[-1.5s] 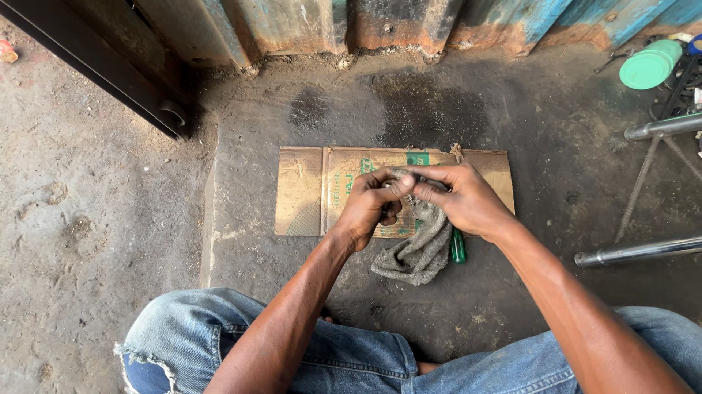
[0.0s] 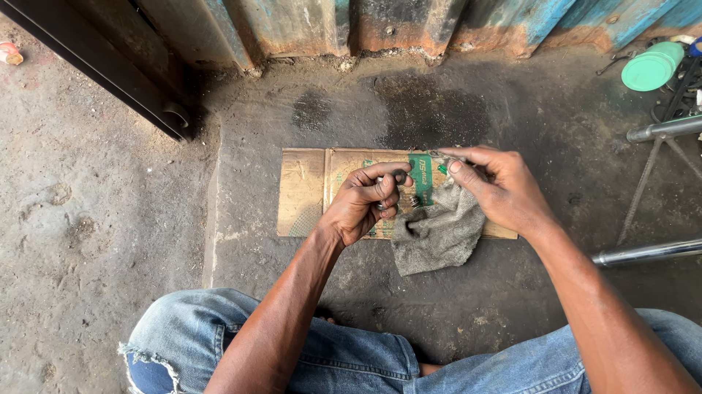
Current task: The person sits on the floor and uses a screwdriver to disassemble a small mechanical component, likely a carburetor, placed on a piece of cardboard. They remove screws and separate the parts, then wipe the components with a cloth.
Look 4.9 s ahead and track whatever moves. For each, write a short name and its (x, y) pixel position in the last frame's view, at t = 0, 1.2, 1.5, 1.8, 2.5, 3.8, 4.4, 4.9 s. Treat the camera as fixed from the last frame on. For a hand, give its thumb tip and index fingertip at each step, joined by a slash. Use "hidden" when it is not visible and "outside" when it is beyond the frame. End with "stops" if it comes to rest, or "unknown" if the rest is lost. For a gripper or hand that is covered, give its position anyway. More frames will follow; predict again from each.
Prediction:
grey cloth rag: (439, 228) (413, 210) (445, 227) (473, 236) (481, 242) stops
small metal piston: (383, 186) (395, 190) (377, 190) (354, 191) (367, 200) (395, 187) (405, 194) (407, 197)
left hand: (391, 177)/(405, 168) (427, 196)/(425, 184) (395, 190)/(389, 183) (361, 193)/(352, 173) (374, 200)/(372, 194) (409, 193)/(408, 187) (415, 197)/(417, 196) (410, 185)/(411, 198)
right hand: (452, 170)/(443, 157) (439, 179)/(431, 185) (479, 213)/(479, 214) (472, 208)/(483, 191) (437, 215)/(445, 197) (414, 194)/(409, 179) (420, 188)/(418, 185) (420, 194)/(417, 187)

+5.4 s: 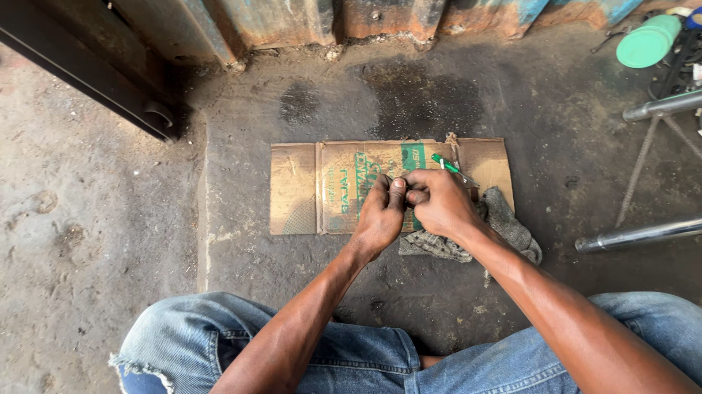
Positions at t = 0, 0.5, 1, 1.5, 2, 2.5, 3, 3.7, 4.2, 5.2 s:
small green-handled screwdriver: (453, 170) (453, 170) (453, 170) (453, 170) hidden hidden hidden (448, 170) (433, 138) (418, 196)
small metal piston: (397, 196) (399, 199) (385, 185) (399, 195) (398, 192) (402, 182) (401, 185) (382, 183) (379, 180) (387, 193)
left hand: (401, 179)/(399, 193) (394, 179)/(400, 190) (369, 164)/(386, 182) (376, 159)/(403, 181) (398, 175)/(404, 182) (392, 184)/(396, 166) (389, 182)/(395, 175) (370, 169)/(381, 177) (373, 171)/(391, 172) (385, 184)/(383, 194)
right hand: (410, 195)/(398, 184) (410, 200)/(405, 184) (396, 193)/(389, 172) (404, 207)/(397, 190) (404, 184)/(419, 192) (425, 155)/(416, 193) (404, 198)/(397, 181) (457, 181)/(458, 171) (425, 155)/(433, 134) (407, 192)/(407, 195)

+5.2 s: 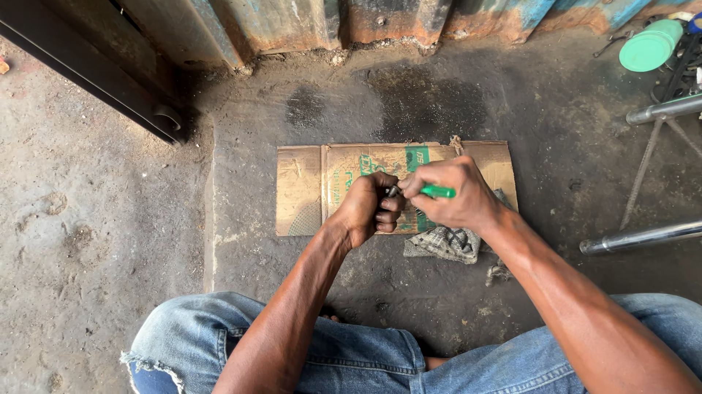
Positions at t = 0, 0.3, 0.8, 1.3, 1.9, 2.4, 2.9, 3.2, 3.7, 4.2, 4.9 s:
small green-handled screwdriver: (427, 190) (421, 208) (408, 184) (402, 192) (390, 195) (398, 192) (417, 179) (430, 170) (444, 172) (431, 171) (422, 165)
small metal piston: (392, 192) (390, 184) (384, 184) (375, 181) (373, 184) (378, 182) (379, 172) (391, 185) hidden hidden (407, 194)
left hand: (389, 183)/(387, 193) (374, 160)/(398, 184) (372, 169)/(388, 181) (365, 169)/(385, 177) (358, 174)/(376, 177) (365, 169)/(378, 180) (374, 165)/(397, 172) (389, 177)/(395, 189) (404, 175)/(396, 206) (390, 164)/(397, 199) (400, 166)/(423, 186)
right hand: (412, 191)/(412, 194) (412, 192)/(404, 195) (402, 193)/(394, 171) (393, 197)/(397, 191) (378, 202)/(384, 184) (390, 190)/(393, 192) (392, 183)/(388, 171) (421, 169)/(413, 166) (434, 169)/(427, 172) (413, 168)/(407, 165) (409, 178)/(401, 172)

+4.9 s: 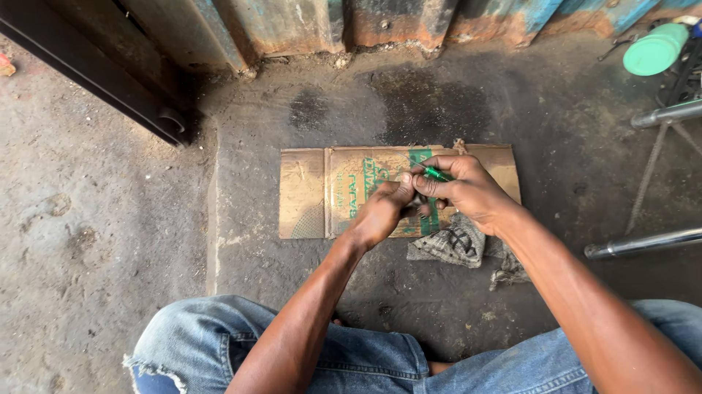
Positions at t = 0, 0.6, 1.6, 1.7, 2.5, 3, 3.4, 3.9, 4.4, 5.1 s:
small green-handled screwdriver: (431, 171) (432, 169) (431, 186) (432, 186) (438, 166) (423, 175) (481, 125) (454, 183) (450, 187) hidden
small metal piston: (415, 199) (406, 185) hidden hidden (387, 182) (386, 184) (365, 185) (358, 188) (371, 196) (359, 191)
metal coil spring: (420, 206) (420, 206) (420, 206) (420, 206) (420, 206) (420, 206) (420, 206) (420, 206) (420, 206) (419, 184)
left hand: (408, 171)/(431, 192) (390, 162)/(412, 195) (406, 178)/(407, 217) (408, 181)/(409, 217) (365, 156)/(396, 179) (367, 157)/(397, 182) (361, 152)/(364, 172) (358, 172)/(352, 171) (368, 178)/(378, 182) (350, 173)/(365, 173)
right hand: (417, 184)/(409, 177) (419, 182)/(415, 169) (420, 197)/(414, 189) (419, 197)/(416, 188) (432, 162)/(430, 158) (416, 176)/(420, 166) (474, 124)/(468, 123) (458, 196)/(454, 176) (445, 201)/(446, 180) (411, 192)/(424, 167)

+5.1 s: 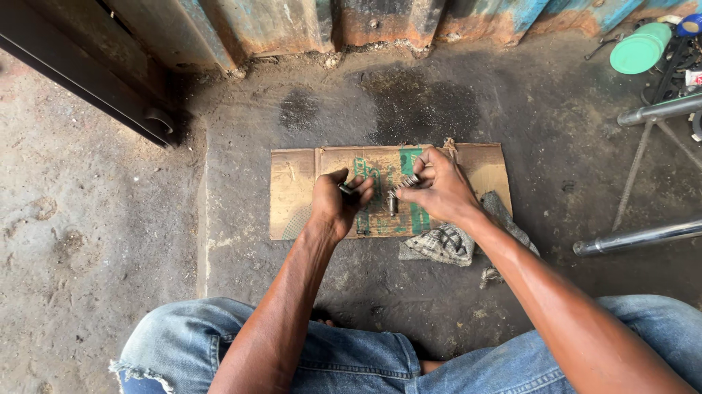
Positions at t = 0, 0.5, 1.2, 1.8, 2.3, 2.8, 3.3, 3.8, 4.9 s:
small metal piston: (349, 192) (350, 189) (354, 189) (337, 173) (373, 174) (380, 177) (363, 172) (364, 178) (374, 180)
metal coil spring: (407, 184) (416, 177) hidden hidden (445, 160) (443, 170) (426, 176) (417, 178) (423, 176)
left hand: (340, 174)/(354, 174) (349, 170)/(360, 173) (359, 168)/(355, 174) (358, 166)/(354, 172) (398, 168)/(399, 165) (410, 180)/(406, 173) (397, 175)/(389, 171) (394, 173)/(393, 168) (399, 179)/(402, 179)
right hand: (399, 192)/(412, 168) (407, 181)/(403, 172) (458, 205)/(478, 190) (407, 146)/(402, 141) (420, 163)/(417, 163) (412, 178)/(414, 178) (421, 187)/(408, 165) (413, 189)/(405, 167) (419, 185)/(405, 171)

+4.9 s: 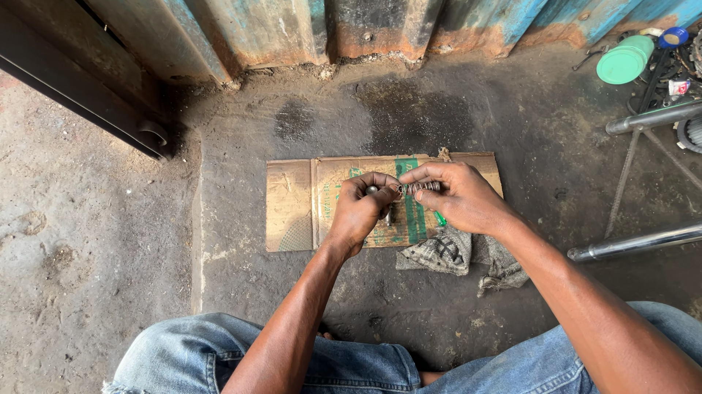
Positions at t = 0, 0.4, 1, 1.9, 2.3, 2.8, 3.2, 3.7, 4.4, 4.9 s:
small metal piston: (371, 192) (372, 189) (373, 195) (362, 187) (362, 186) (362, 183) (364, 185) (358, 185) (373, 201) (367, 190)
metal coil spring: (420, 187) (421, 186) (418, 184) (413, 181) (417, 181) (416, 181) (418, 181) (416, 185) (412, 202) (400, 199)
left hand: (396, 189)/(398, 190) (393, 189)/(394, 189) (396, 188)/(398, 175) (391, 179)/(394, 169) (391, 180)/(392, 178) (391, 184)/(390, 185) (394, 185)/(393, 184) (392, 190)/(387, 173) (396, 203)/(386, 204) (386, 178)/(394, 171)
right hand: (416, 196)/(402, 182) (415, 194)/(404, 182) (411, 194)/(407, 178) (404, 191)/(399, 169) (408, 188)/(401, 170) (407, 191)/(400, 173) (409, 189)/(400, 172) (407, 196)/(398, 178) (401, 209)/(401, 206) (402, 184)/(398, 176)

